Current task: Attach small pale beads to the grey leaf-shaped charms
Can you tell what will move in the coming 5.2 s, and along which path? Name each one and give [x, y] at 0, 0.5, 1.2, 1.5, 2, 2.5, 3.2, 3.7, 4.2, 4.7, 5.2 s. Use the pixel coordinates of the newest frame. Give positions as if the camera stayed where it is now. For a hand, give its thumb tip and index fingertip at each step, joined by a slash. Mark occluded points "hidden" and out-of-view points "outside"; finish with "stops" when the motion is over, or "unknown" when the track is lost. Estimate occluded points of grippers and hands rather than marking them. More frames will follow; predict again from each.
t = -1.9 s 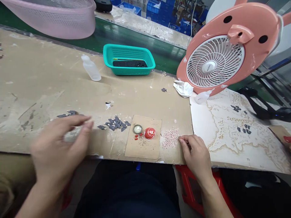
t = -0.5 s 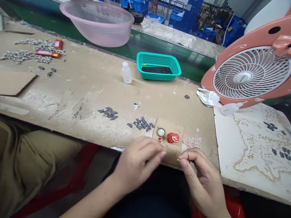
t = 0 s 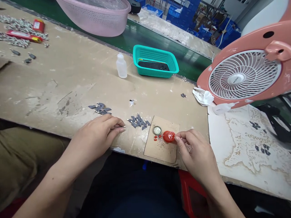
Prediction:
grey leaf-shaped charm: [123, 127] [120, 126] [167, 160] [171, 163] [170, 162] [172, 166] [171, 166] hidden hidden hidden hidden
small pale bead: [174, 137] [172, 136] [177, 158] [175, 163] [173, 162] hidden hidden hidden hidden hidden hidden
left hand: [123, 127]/[123, 127] [122, 131]/[122, 125] [166, 163]/[166, 160] [170, 168]/[172, 164] [171, 167]/[174, 163] [172, 169]/[177, 169] [169, 165]/[173, 171] unknown
right hand: [177, 137]/[175, 139] [176, 137]/[175, 139] [182, 158]/[179, 161] [178, 161]/[176, 165] [177, 160]/[174, 164] [177, 165]/[175, 170] [176, 166]/[173, 171] [200, 148]/[198, 145] [199, 146]/[196, 147] [204, 147]/[201, 147] [204, 145]/[200, 146]

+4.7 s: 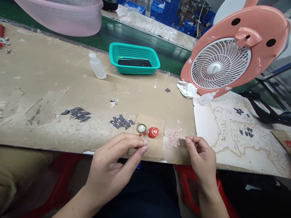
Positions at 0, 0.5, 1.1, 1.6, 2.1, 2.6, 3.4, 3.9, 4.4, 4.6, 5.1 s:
grey leaf-shaped charm: hidden hidden hidden hidden hidden [130, 152] [144, 160] [144, 160] [144, 160] [145, 159] [146, 162]
small pale bead: [185, 138] [183, 138] [162, 137] [156, 134] [158, 131] [163, 143] [148, 159] [147, 160] hidden hidden hidden
left hand: [140, 147]/[145, 148] [126, 139]/[130, 138] [117, 129]/[113, 128] [111, 130]/[110, 130] [115, 128]/[113, 130] [130, 149]/[133, 149] [147, 161]/[143, 156] [146, 162]/[142, 157] [146, 161]/[144, 159] [148, 159]/[144, 157] [147, 160]/[146, 164]
right hand: [187, 140]/[186, 140] [187, 138]/[184, 139] [166, 137]/[165, 140] [158, 133]/[160, 137] [159, 132]/[161, 137] [165, 142]/[164, 148] [152, 157]/[149, 162] [150, 159]/[148, 164] [150, 160]/[145, 164] [152, 160]/[148, 163] [152, 162]/[145, 162]

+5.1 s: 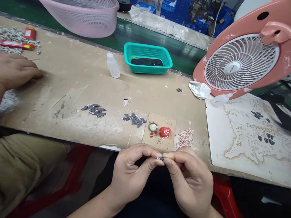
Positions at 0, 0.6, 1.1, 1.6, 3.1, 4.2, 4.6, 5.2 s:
grey leaf-shaped charm: hidden hidden hidden hidden hidden [124, 122] [116, 126] [120, 129]
small pale bead: hidden hidden hidden hidden [170, 155] [168, 131] [168, 131] [173, 136]
right hand: [167, 160]/[162, 159] [166, 158]/[162, 157] [196, 141]/[193, 138] [198, 139]/[195, 139] [174, 155]/[171, 158] [171, 131]/[171, 134] [170, 132]/[171, 134] [176, 136]/[176, 139]

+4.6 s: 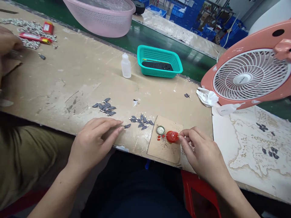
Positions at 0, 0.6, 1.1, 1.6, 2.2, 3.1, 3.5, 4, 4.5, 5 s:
grey leaf-shaped charm: [127, 126] [129, 128] [135, 135] [145, 141] [159, 151] [179, 168] stops
small pale bead: [178, 136] [183, 140] [192, 144] [179, 147] [183, 154] [181, 168] [180, 166] hidden hidden hidden
left hand: [121, 129]/[125, 125] [127, 130]/[127, 129] [128, 138]/[132, 136] [146, 142]/[145, 140] [156, 150]/[158, 145] [178, 171]/[183, 168] [178, 168]/[182, 166] [178, 169]/[183, 168] [178, 169]/[186, 169] [176, 169]/[183, 174]
right hand: [181, 136]/[180, 139] [186, 141]/[186, 144] [196, 144]/[193, 148] [183, 149]/[181, 150] [186, 154]/[184, 157] [185, 167]/[184, 172] [185, 165]/[182, 170] [183, 165]/[182, 170] [184, 165]/[183, 171] [183, 168]/[181, 174]

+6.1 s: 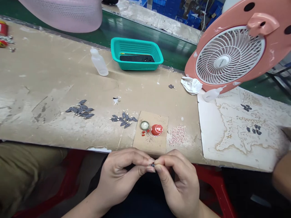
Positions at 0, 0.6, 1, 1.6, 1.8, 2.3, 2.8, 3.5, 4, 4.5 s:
small pale bead: hidden hidden hidden [164, 161] [160, 161] hidden hidden [162, 132] [159, 130] [166, 139]
right hand: [159, 165]/[154, 170] [191, 133]/[188, 130] [188, 129]/[186, 130] [167, 165]/[165, 165] [163, 168]/[159, 164] [154, 162]/[152, 168] [152, 154]/[149, 158] [165, 132]/[163, 135] [162, 130]/[161, 132] [170, 137]/[168, 142]

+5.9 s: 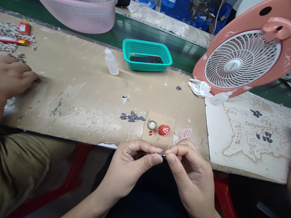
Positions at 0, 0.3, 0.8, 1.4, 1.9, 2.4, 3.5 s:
grey leaf-shaped charm: [162, 155] [163, 155] [161, 157] [167, 156] hidden hidden [98, 106]
left hand: [164, 157]/[162, 153] [164, 158]/[162, 154] [163, 159]/[163, 160] [164, 159]/[166, 156] unknown
right hand: [168, 155]/[167, 160] [168, 154]/[166, 159] [165, 156]/[162, 161] [167, 156]/[164, 158] [200, 139]/[196, 136] [193, 138]/[191, 139] [187, 161]/[185, 162]

